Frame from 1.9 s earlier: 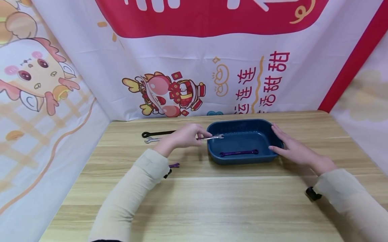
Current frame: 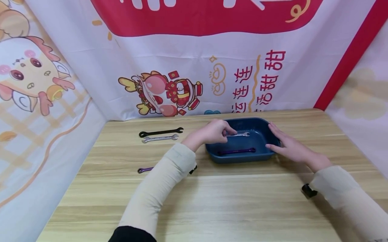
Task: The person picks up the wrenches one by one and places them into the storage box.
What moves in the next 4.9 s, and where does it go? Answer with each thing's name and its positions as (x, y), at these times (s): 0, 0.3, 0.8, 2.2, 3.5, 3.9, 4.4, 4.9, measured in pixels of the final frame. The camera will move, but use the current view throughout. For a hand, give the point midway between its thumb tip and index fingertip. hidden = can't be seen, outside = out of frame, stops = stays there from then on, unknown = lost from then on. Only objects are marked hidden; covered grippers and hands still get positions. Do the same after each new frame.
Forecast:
small silver wrench: (232, 136) (234, 137) (237, 139) (235, 144) stops
left hand: (228, 137) (230, 138) (233, 140) (233, 144) (233, 146) (233, 146) (234, 146) (234, 142)

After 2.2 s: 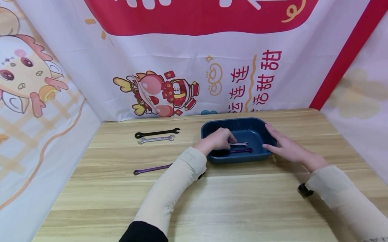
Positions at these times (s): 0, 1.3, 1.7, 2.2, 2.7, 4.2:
left hand: (230, 144) (230, 146) (230, 146) (230, 146) (231, 142) (223, 132)

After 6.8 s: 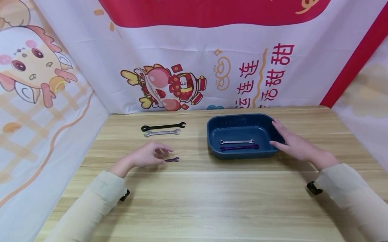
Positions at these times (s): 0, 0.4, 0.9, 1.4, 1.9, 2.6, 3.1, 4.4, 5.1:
purple wrench: (160, 161) (160, 161) (160, 162) (160, 161) (161, 160) (161, 159) (162, 159) (171, 146) (182, 140)
left hand: (167, 157) (164, 161) (159, 160) (159, 160) (159, 160) (159, 160) (159, 160) (169, 147) (180, 141)

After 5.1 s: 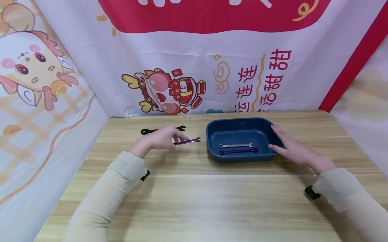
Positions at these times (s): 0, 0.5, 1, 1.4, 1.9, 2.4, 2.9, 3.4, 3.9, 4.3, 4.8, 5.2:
purple wrench: (181, 143) (191, 139) (200, 135) (205, 134) (210, 133) (218, 133) (225, 132) (234, 132) (237, 132) stops
left hand: (180, 144) (188, 140) (198, 137) (202, 136) (207, 134) (215, 133) (221, 133) (229, 133) (234, 134) stops

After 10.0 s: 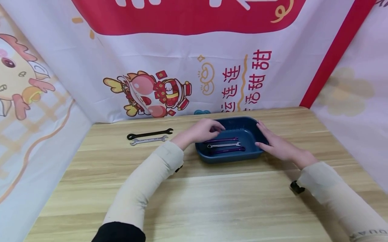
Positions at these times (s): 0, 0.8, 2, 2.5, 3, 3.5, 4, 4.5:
left hand: (219, 131) (200, 124) (160, 129) (154, 136) (150, 138) stops

